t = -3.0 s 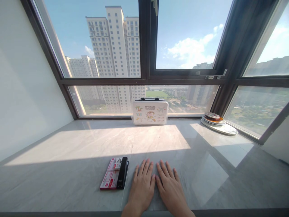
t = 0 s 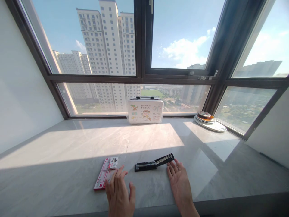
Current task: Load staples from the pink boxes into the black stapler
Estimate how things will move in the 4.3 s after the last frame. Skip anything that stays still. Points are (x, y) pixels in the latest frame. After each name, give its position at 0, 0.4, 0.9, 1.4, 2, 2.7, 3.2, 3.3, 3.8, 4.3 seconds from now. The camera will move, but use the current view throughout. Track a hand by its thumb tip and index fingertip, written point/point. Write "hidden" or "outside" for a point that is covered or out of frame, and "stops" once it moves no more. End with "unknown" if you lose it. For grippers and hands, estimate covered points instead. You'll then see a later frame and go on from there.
black stapler: (154, 165) (154, 165) (154, 165) (154, 165) (154, 165) (151, 166) (147, 168) (148, 168) (154, 168) (141, 169)
pink staple box: (110, 177) (135, 188) (154, 181) (140, 184) (151, 183) (142, 184) stops
silver staple strip: hidden hidden hidden (145, 176) (153, 180) (144, 171) (142, 169) (141, 169) hidden hidden
left hand: (129, 182)/(128, 171) (131, 197)/(137, 185) (145, 188)/(147, 175) (144, 189)/(145, 177) (143, 180)/(144, 176) (140, 174)/(139, 169) (139, 176)/(138, 170) stops
right hand: (182, 163)/(175, 158) (156, 178)/(156, 182) (164, 173)/(167, 177) (152, 182)/(152, 182) (161, 188)/(160, 178) (147, 172)/(145, 170) (146, 167)/(146, 167) (145, 172)/(146, 171) (163, 156)/(161, 158) (141, 172)/(146, 168)

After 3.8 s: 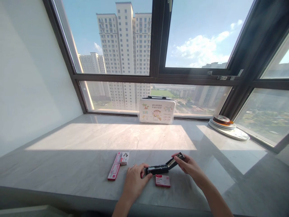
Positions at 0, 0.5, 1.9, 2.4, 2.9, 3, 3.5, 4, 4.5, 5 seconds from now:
black stapler: (164, 168) (152, 167) (161, 173) stops
pink staple box: (114, 171) (114, 171) (114, 171) (125, 181) (155, 176) (156, 176) (156, 178) stops
pink staple box: (118, 157) (118, 157) (118, 157) (118, 157) (118, 157) (118, 157) (117, 164) (153, 174) stops
small white printed box: (125, 158) (125, 158) (125, 158) (125, 158) (125, 158) (125, 158) (125, 158) (125, 158) (125, 158) (141, 158)
left hand: (151, 174)/(150, 169) (150, 174)/(149, 169) (149, 178)/(151, 163) (122, 190)/(125, 179) (157, 192)/(159, 167) (159, 191)/(157, 163) (116, 171)/(117, 160) (153, 183)/(152, 164) (156, 177)/(152, 159) (141, 156)/(136, 166)
right hand: (176, 157)/(173, 159) (152, 170)/(157, 166) (165, 165)/(163, 162) (162, 172)/(162, 165) (162, 172)/(161, 165) (162, 172)/(161, 165) (162, 171)/(161, 164) (161, 172)/(160, 165) (164, 172)/(166, 161) (161, 191)/(164, 168)

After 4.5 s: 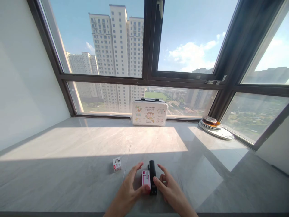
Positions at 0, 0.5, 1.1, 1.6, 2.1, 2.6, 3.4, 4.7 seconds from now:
black stapler: (153, 177) (153, 176) (154, 174) (193, 168) (198, 168) stops
pink staple box: (144, 186) (144, 186) (147, 189) (187, 176) (193, 176) stops
pink staple box: (146, 186) (146, 186) (147, 186) (188, 174) (193, 174) stops
pink staple box: (146, 178) (146, 179) (147, 178) (188, 171) (194, 171) stops
small white printed box: (117, 164) (132, 163) (147, 164) (183, 159) (186, 159) stops
left hand: (147, 183)/(143, 164) (133, 161)/(128, 172) (145, 163)/(143, 173) (182, 159)/(180, 168) (180, 159)/(180, 168) (147, 174)/(148, 162) unknown
right hand: (155, 177)/(158, 165) (152, 197)/(156, 172) (154, 194)/(151, 177) (191, 182)/(189, 174) (209, 188)/(206, 176) (159, 188)/(156, 172) unknown

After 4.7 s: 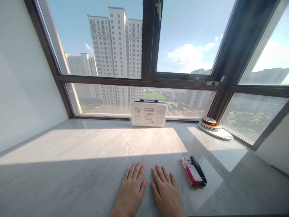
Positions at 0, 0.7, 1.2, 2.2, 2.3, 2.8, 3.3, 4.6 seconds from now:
black stapler: (199, 170) (199, 170) (199, 170) (199, 170) (199, 170) (199, 170) (197, 170) (155, 173)
pink staple box: (193, 178) (193, 178) (193, 178) (193, 178) (193, 178) (193, 178) (193, 178) (135, 175)
pink staple box: (193, 177) (193, 177) (193, 177) (193, 177) (193, 177) (193, 177) (193, 177) (131, 173)
pink staple box: (195, 173) (195, 173) (195, 173) (195, 173) (195, 173) (195, 173) (195, 173) (132, 167)
small white printed box: (186, 162) (186, 162) (186, 162) (186, 162) (186, 162) (186, 162) (186, 162) (143, 160)

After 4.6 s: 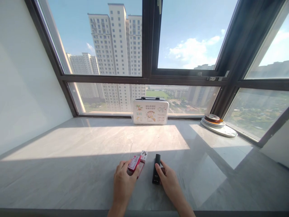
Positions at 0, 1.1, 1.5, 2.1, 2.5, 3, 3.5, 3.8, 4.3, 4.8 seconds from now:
pink staple box: (137, 171) (138, 168) (145, 175) (143, 178) (145, 180) (151, 180) (147, 180) (146, 179) (144, 180) (156, 182)
pink staple box: (133, 169) (120, 165) stops
pink staple box: (134, 163) (127, 153) stops
small white printed box: (144, 156) (148, 151) stops
silver staple strip: hidden hidden hidden hidden hidden hidden (145, 166) (143, 168) (142, 173) hidden
left hand: (137, 165)/(134, 161) (141, 165)/(140, 158) (150, 181)/(146, 169) (142, 185)/(145, 169) (143, 187)/(143, 178) (140, 188)/(140, 179) (142, 188)/(143, 178) (142, 187)/(144, 177) (140, 187)/(142, 177) (140, 180)/(138, 189)
right hand: (157, 164)/(155, 163) (158, 168)/(158, 163) (160, 163)/(157, 157) (169, 153)/(164, 151) (157, 175)/(157, 183) (162, 176)/(164, 185) (149, 165)/(147, 169) (144, 165)/(143, 170) (143, 174)/(143, 176) (164, 174)/(169, 186)

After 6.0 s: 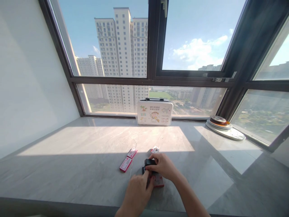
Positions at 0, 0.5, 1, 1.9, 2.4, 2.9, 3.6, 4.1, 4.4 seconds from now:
black stapler: (150, 166) (161, 164) (162, 164) (166, 168) (126, 168) (124, 168) (124, 168) (126, 165) (126, 165)
pink staple box: (158, 180) (147, 174) (132, 161) hidden hidden hidden hidden hidden (118, 174)
pink staple box: (126, 164) (126, 164) (129, 164) hidden hidden hidden hidden hidden (111, 173)
pink staple box: (132, 153) (132, 153) (134, 153) (148, 155) (118, 157) (117, 157) stops
small white printed box: (155, 151) (155, 151) (155, 151) (155, 158) (123, 160) stops
left hand: (152, 178)/(152, 176) (150, 175)/(148, 175) (136, 163)/(137, 154) (155, 165)/(157, 159) (120, 166)/(124, 161) (119, 165)/(123, 161) (118, 167)/(123, 161) (113, 168)/(120, 160) (133, 181)/(142, 170)
right hand: (148, 169)/(150, 164) (159, 165)/(161, 161) (161, 164)/(163, 161) (167, 164)/(164, 163) (128, 163)/(125, 162) (125, 164)/(123, 163) (127, 164)/(123, 164) (144, 167)/(143, 164) (161, 171)/(159, 167)

